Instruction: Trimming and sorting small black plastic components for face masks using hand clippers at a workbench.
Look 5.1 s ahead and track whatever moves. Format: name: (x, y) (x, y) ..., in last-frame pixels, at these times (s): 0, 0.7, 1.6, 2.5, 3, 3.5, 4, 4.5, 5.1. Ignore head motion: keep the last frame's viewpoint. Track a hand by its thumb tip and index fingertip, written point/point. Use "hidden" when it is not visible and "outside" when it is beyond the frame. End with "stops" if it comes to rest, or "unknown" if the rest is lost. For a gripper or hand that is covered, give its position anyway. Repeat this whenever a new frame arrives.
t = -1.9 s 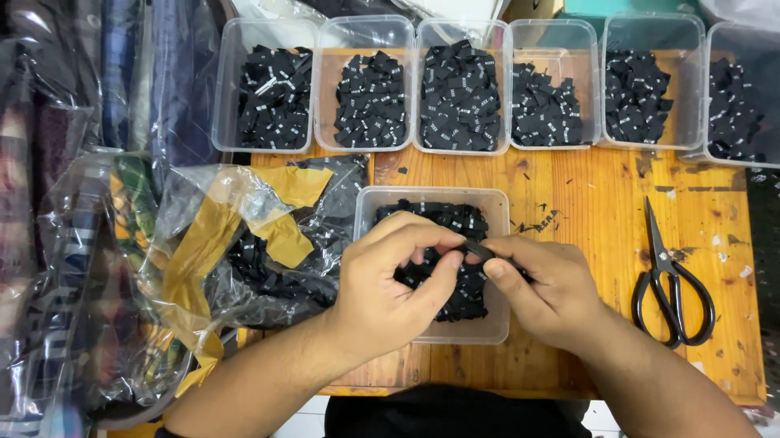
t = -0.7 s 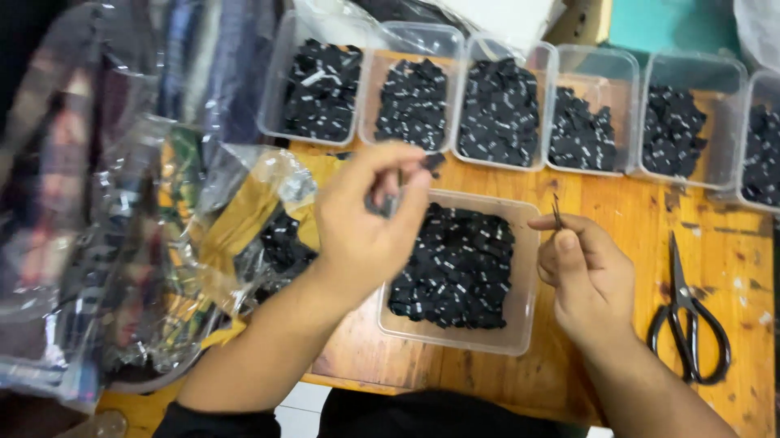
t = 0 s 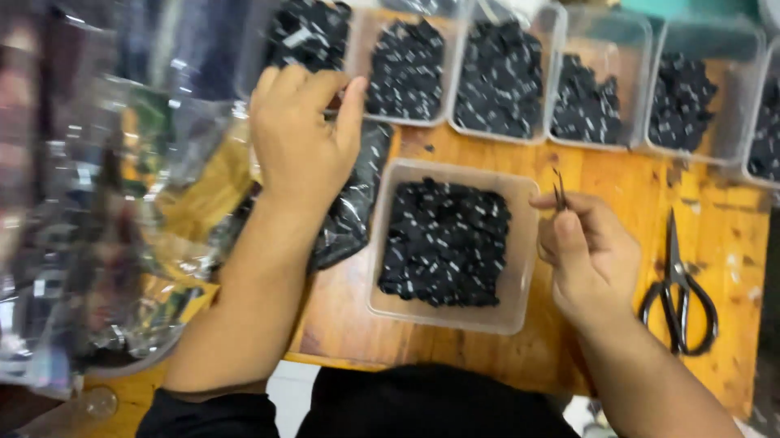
small black hand clippers: (562, 204) (575, 194) (562, 238) (557, 257) (534, 245) (528, 257) stops
small black tag: hidden hidden (502, 217) (518, 248) (506, 231) (503, 234) (506, 239) stops
left hand: (359, 77)/(347, 89) (445, 223)/(439, 240) (495, 225)/(500, 228) (520, 256)/(524, 239) (498, 236)/(504, 223) (499, 243)/(502, 232) (499, 247)/(503, 236) stops
right hand: (564, 220)/(539, 204) (576, 210)/(555, 197) (529, 240)/(533, 216) (524, 255)/(524, 253) (542, 262)/(518, 227) (532, 270)/(507, 247) stops

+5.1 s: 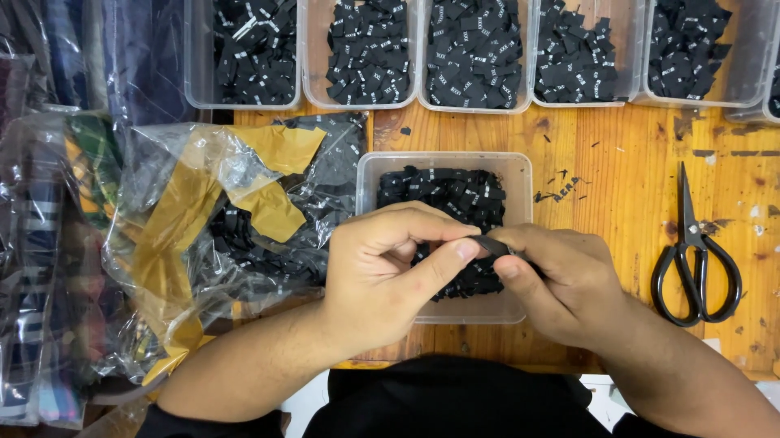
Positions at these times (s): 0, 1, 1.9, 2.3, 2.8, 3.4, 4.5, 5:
small black hand clippers: (507, 252) (507, 252) (509, 252) (507, 252) (509, 250) (521, 231) (569, 237) (533, 248)
small black tag: (477, 238) (477, 238) (475, 237) (473, 238) (475, 237) (474, 233) (517, 226) (488, 253)
left hand: (471, 247)/(471, 241) (474, 248)/(473, 242) (466, 245)/(470, 235) (469, 244)/(468, 235) (468, 242)/(473, 232) (456, 242)/(456, 218) (476, 268)/(522, 225) (488, 260)/(488, 255)
right hand: (505, 264)/(481, 242) (505, 265)/(483, 241) (507, 265)/(483, 240) (504, 268)/(481, 243) (505, 266)/(480, 239) (524, 245)/(492, 227) (531, 243)/(529, 249) (498, 255)/(504, 259)

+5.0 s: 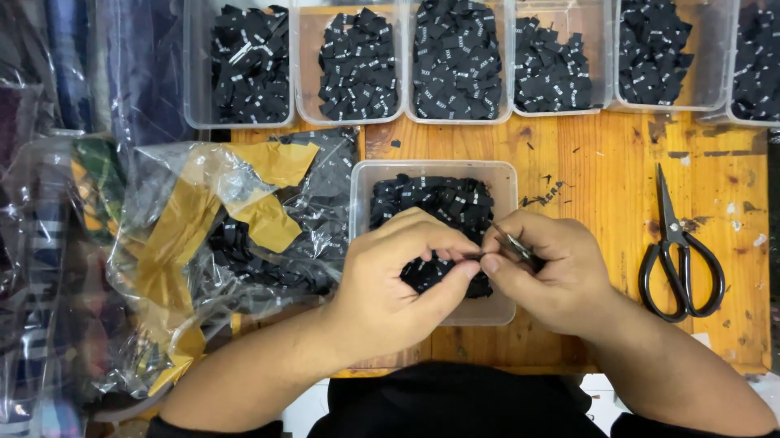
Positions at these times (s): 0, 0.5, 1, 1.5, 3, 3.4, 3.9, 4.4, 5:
small black hand clippers: (518, 249) (512, 251) (516, 247) (524, 245) (499, 247) (497, 250) stops
small black tag: (475, 255) (474, 240) (469, 247) (476, 250) (461, 236) (460, 238) (461, 241) stops
left hand: (473, 260)/(473, 256) (465, 249)/(465, 241) (464, 258)/(453, 249) (471, 258)/(455, 247) (458, 248)/(460, 236) (459, 248)/(461, 236) (461, 250)/(462, 241) stops
right hand: (486, 258)/(492, 261) (479, 265)/(484, 257) (479, 260)/(486, 253) (487, 259)/(488, 252) (495, 258)/(471, 237) (493, 261)/(469, 238) (490, 263)/(466, 241) (497, 263)/(471, 241) (495, 266)/(471, 250)

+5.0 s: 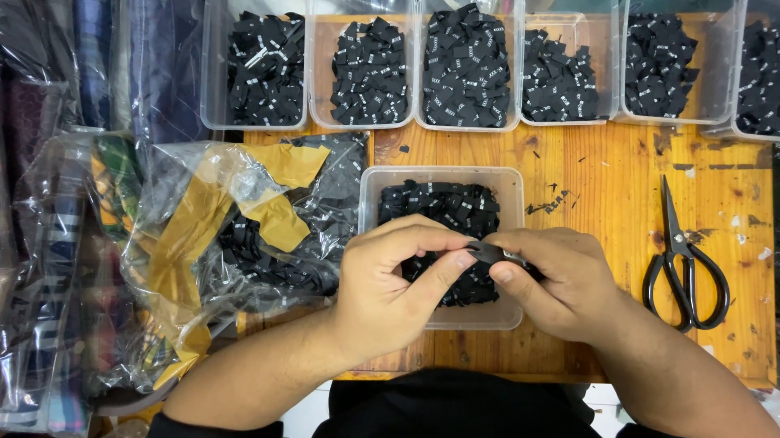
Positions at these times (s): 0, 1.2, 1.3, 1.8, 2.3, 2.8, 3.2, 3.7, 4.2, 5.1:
small black hand clippers: (503, 257) (504, 256) (504, 256) (507, 253) (504, 256) (511, 252) (513, 241) (514, 239) (503, 249) (524, 231)
small black tag: (470, 247) (471, 248) (472, 248) (473, 246) (472, 251) (481, 251) (474, 244) (473, 237) (466, 238) (458, 225)
left hand: (471, 254)/(472, 245) (466, 252)/(470, 245) (467, 252)/(471, 245) (468, 253)/(469, 247) (471, 254)/(473, 248) (473, 254)/(478, 251) (469, 246)/(476, 245) (462, 240)/(469, 235) (462, 241)/(470, 235) (452, 233)/(452, 197)
right hand: (500, 269)/(476, 253) (497, 266)/(474, 262) (497, 266)/(474, 260) (502, 265)/(477, 252) (497, 267)/(475, 258) (505, 259)/(484, 253) (510, 247)/(487, 239) (509, 245)/(486, 237) (499, 258)/(478, 253) (517, 237)/(492, 225)

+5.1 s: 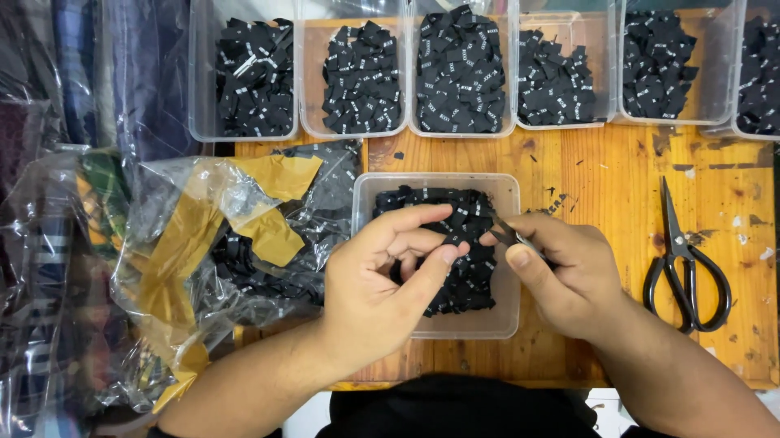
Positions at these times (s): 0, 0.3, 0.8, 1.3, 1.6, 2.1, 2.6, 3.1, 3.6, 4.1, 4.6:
small black hand clippers: (522, 242) (522, 239) (519, 242) (517, 240) (525, 238) (559, 207) (561, 207) (557, 204) (544, 204) (537, 209) (557, 203)
left hand: (448, 249)/(447, 212) (451, 253)/(444, 235) (425, 233)/(443, 213) (265, 127)/(273, 107) (271, 123)/(244, 67) (408, 238)/(406, 259) (381, 238)/(390, 257) (380, 243)/(395, 247) (425, 239)/(437, 241) (429, 238)/(416, 227) (442, 265)/(456, 258)
right hand: (515, 250)/(489, 235) (518, 248)/(491, 232) (517, 252)/(489, 233) (518, 254)/(490, 240) (526, 253)/(494, 236) (536, 210)/(533, 184) (539, 215)/(535, 189) (538, 207)/(532, 185) (523, 199)/(519, 178) (518, 208)/(514, 192) (529, 194)/(526, 184)

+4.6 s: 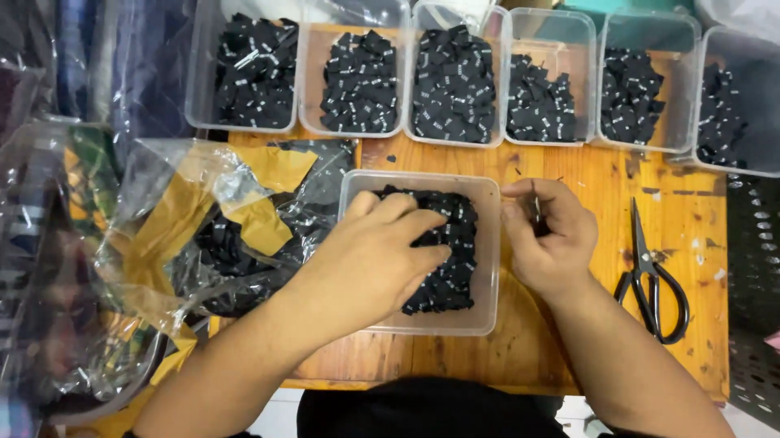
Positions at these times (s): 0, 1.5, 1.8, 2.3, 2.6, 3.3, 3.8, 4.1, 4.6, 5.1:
small black hand clippers: (537, 213) (528, 212) (510, 219) (542, 219) (565, 214) (567, 220) (561, 221) (560, 220) (557, 221) (544, 266)
left hand: (427, 265)/(440, 258) (438, 287)/(449, 238) (442, 265)/(444, 251) (436, 219)/(450, 212) (457, 213)/(449, 224) (464, 219)/(466, 225) (470, 227)/(472, 224) (483, 244)/(472, 225) (479, 237)/(486, 229) (470, 268)/(467, 249)
right hand: (512, 203)/(510, 193) (506, 206)/(512, 200) (481, 221)/(496, 211) (497, 217)/(530, 229) (519, 209)/(552, 229) (523, 208)/(555, 233) (520, 208)/(547, 233) (521, 207)/(547, 234) (519, 208)/(546, 232) (483, 272)/(532, 278)

